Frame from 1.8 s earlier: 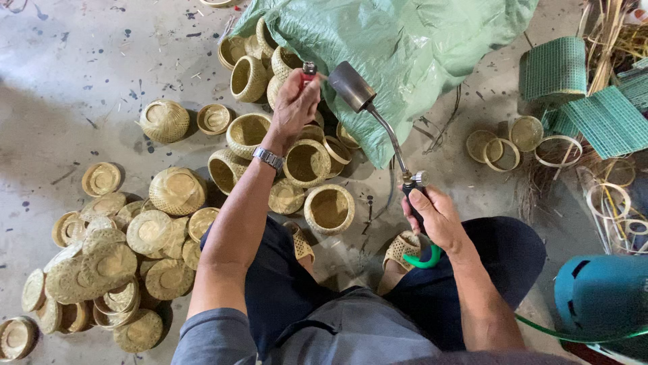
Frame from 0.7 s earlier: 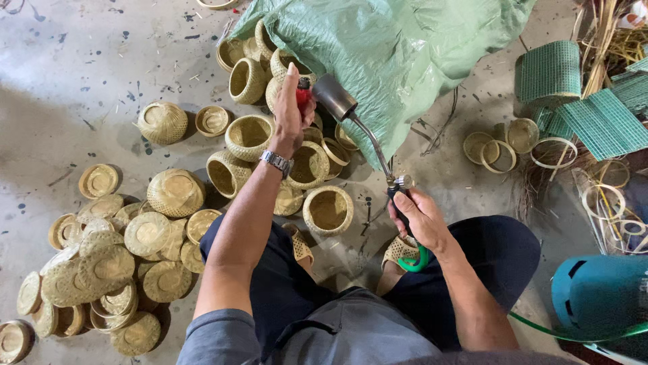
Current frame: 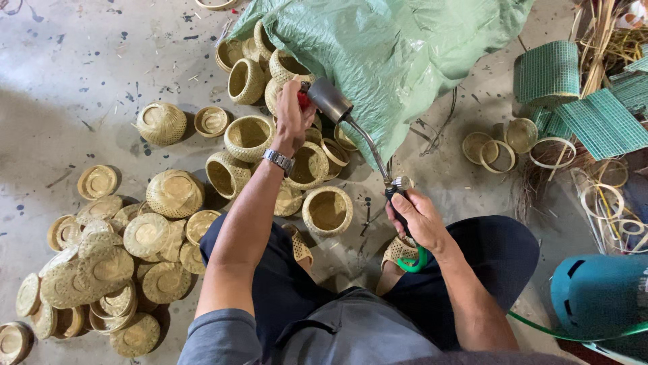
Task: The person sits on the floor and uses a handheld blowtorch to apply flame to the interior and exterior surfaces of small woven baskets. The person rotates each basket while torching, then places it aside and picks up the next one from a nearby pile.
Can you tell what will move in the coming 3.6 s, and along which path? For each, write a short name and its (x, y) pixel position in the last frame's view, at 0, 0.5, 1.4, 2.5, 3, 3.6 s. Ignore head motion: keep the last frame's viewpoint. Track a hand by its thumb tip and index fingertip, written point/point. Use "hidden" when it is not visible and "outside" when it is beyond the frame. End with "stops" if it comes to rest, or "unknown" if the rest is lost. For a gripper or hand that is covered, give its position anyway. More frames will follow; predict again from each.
gas blowtorch with green hose: (372, 146) (372, 146) (447, 115) (425, 122) (404, 133) (393, 140)
red lighter: (304, 96) (302, 97) (293, 183) hidden hidden hidden
left hand: (295, 80)/(303, 98) (292, 78)/(308, 94) (297, 184)/(301, 181) (313, 242)/(307, 239) (421, 190)/(414, 155) (417, 184)/(414, 159)
right hand: (395, 196)/(389, 205) (395, 196)/(386, 200) (448, 164)/(434, 166) (420, 181)/(415, 179) (407, 193)/(405, 195) (401, 196)/(402, 197)

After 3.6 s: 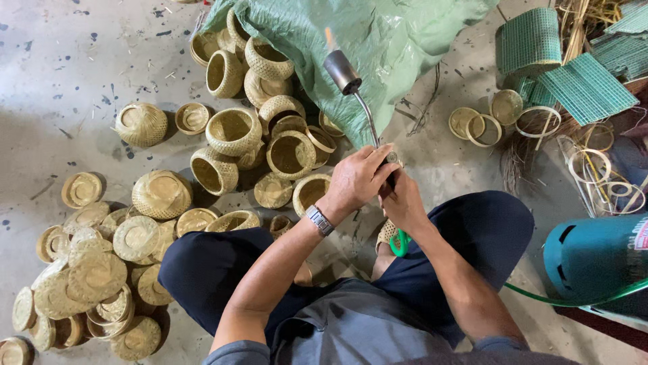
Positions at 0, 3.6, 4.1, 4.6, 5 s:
gas blowtorch with green hose: (371, 122) (316, 201) (311, 194) (316, 183) (344, 167)
right hand: (380, 179)/(382, 181) (334, 209)/(344, 203) (330, 205)/(340, 202) (337, 198)/(349, 195) (364, 182)/(380, 182)

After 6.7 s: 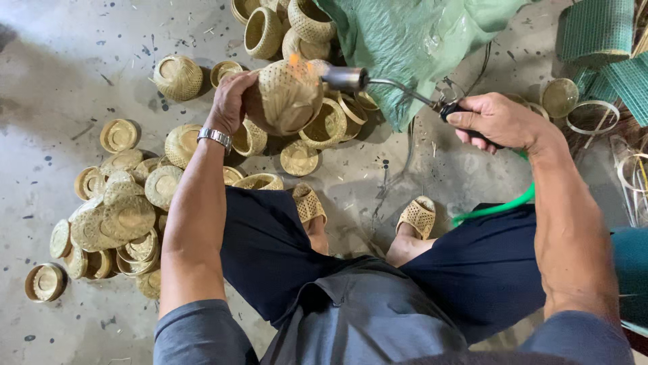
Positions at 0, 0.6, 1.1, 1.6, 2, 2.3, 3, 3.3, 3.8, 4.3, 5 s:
gas blowtorch with green hose: (410, 92) (403, 100) (389, 106) (385, 102) (376, 106) (383, 99) (387, 87) (389, 87) (412, 79) (403, 89) (347, 90)
small round woven basket: (285, 96) (269, 85) (260, 58) (264, 57) (260, 67) (259, 69) (251, 54) (261, 57) (286, 99) (255, 50) (180, 168)
left hand: (251, 73)/(260, 76) (222, 70)/(237, 61) (213, 61)/(233, 48) (219, 60)/(236, 47) (236, 59)/(240, 61) (252, 62)/(257, 63) (279, 89)/(278, 85) (275, 103)/(280, 96) (257, 101)/(268, 86) (227, 68)/(228, 61) (177, 170)/(172, 172)
right hand: (452, 120)/(452, 133) (446, 127)/(449, 141) (430, 135)/(432, 147) (420, 135)/(423, 147) (412, 138)/(415, 149) (415, 130)/(419, 144) (422, 123)/(427, 138) (425, 119)/(430, 132) (458, 104)/(458, 118) (446, 116)/(446, 128) (394, 117)/(400, 127)

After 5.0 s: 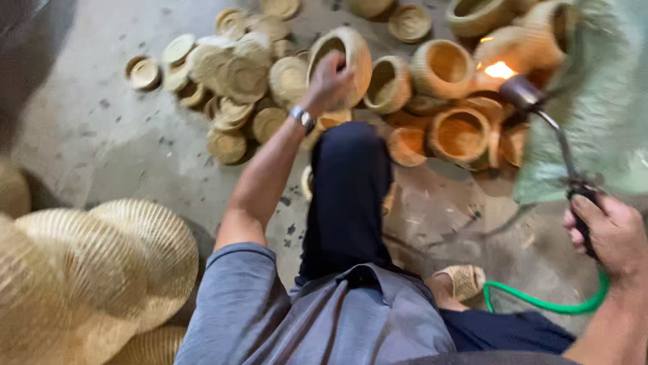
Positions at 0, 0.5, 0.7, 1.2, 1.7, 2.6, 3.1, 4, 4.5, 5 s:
gas blowtorch with green hose: (560, 140) (541, 131) (500, 134) (436, 127) (443, 124) (547, 182) (527, 238) (515, 228) (514, 231) (558, 259)
small round woven basket: (339, 68) (218, 187) stops
small round woven basket: (388, 84) (388, 84) (388, 84) (388, 84) (385, 84) (497, 126) (477, 206) (467, 209) (470, 214) (464, 206)
left hand: (351, 71)/(344, 68) (250, 178)/(235, 171) (289, 159)/(280, 141) (378, 99)/(368, 96) (376, 100)/(375, 101) (484, 104)/(473, 112) (459, 195)/(454, 195) (439, 206)/(443, 196) (443, 212)/(442, 203) (448, 226)/(448, 222)
right hand: (578, 202)/(570, 214) (551, 182)/(546, 192) (514, 175)/(509, 181) (444, 163)/(450, 164) (450, 164)/(453, 164) (544, 232)/(546, 237) (523, 266)/(529, 275) (511, 254)/(520, 264) (516, 260)/(522, 271) (565, 291)/(564, 307)

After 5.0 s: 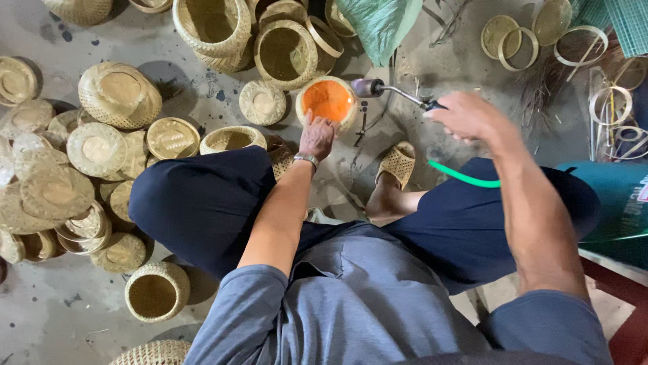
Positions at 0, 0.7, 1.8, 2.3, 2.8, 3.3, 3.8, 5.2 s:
gas blowtorch with green hose: (405, 94) (450, 57) (422, 63) (422, 51) (432, 43) (413, 56) (410, 70) (371, 59)
small round woven basket: (327, 105) (317, 70) (299, 52) (298, 50) (296, 41) (287, 50) (281, 44) (137, 23)
left hand: (333, 134)/(331, 129) (273, 74)/(289, 64) (271, 56)/(283, 43) (320, 80)/(319, 74) (314, 83)/(317, 73) (299, 58)/(301, 50) (249, 53)/(259, 48) (156, 32)/(155, 24)
right hand: (429, 115)/(439, 126) (489, 87)/(496, 105) (459, 95)/(464, 112) (460, 82)/(471, 103) (466, 76)/(471, 95) (452, 86)/(461, 104) (448, 96)/(454, 112) (409, 78)/(423, 93)

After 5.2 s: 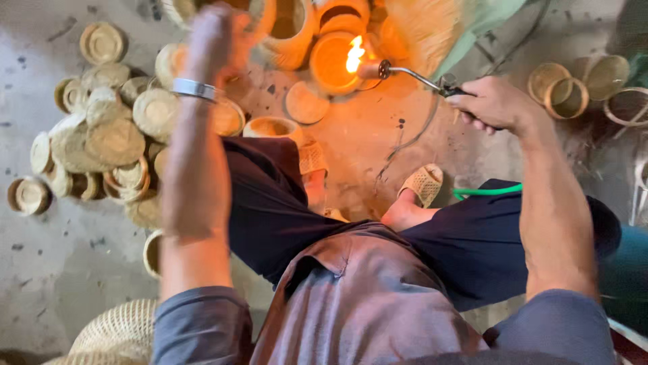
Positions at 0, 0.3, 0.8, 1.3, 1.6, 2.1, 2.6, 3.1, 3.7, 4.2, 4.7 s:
gas blowtorch with green hose: (417, 77) (379, 67) (368, 60) (358, 83) (363, 76) (377, 65) (403, 92) (433, 81) (448, 70) (435, 80) (442, 80)
small round woven basket: (221, 15) (92, 118) (108, 223) (121, 232) (115, 233) stops
small round woven basket: (337, 63) (337, 63) (337, 63) (337, 63) (337, 63) (328, 73) (335, 96) (330, 89) (316, 52) (309, 37) (308, 37)
left hand: (233, 26)/(234, 19) (127, 145)/(129, 143) (141, 230)/(137, 226) (138, 207)/(130, 202) (154, 115)/(131, 86) (326, 112)/(327, 103) (331, 119)/(331, 118) (309, 72)/(312, 76) (275, 57)/(295, 49) (271, 54)/(291, 43) (261, 45)/(280, 33)
right hand: (450, 100)/(461, 117) (390, 89)/(408, 94) (379, 91)/(390, 92) (373, 96)/(388, 92) (376, 89)/(386, 87) (398, 91)/(413, 92) (432, 110)/(445, 124) (465, 104)/(471, 120) (485, 102)/(482, 115) (472, 106)/(476, 125) (475, 107)/(475, 123)

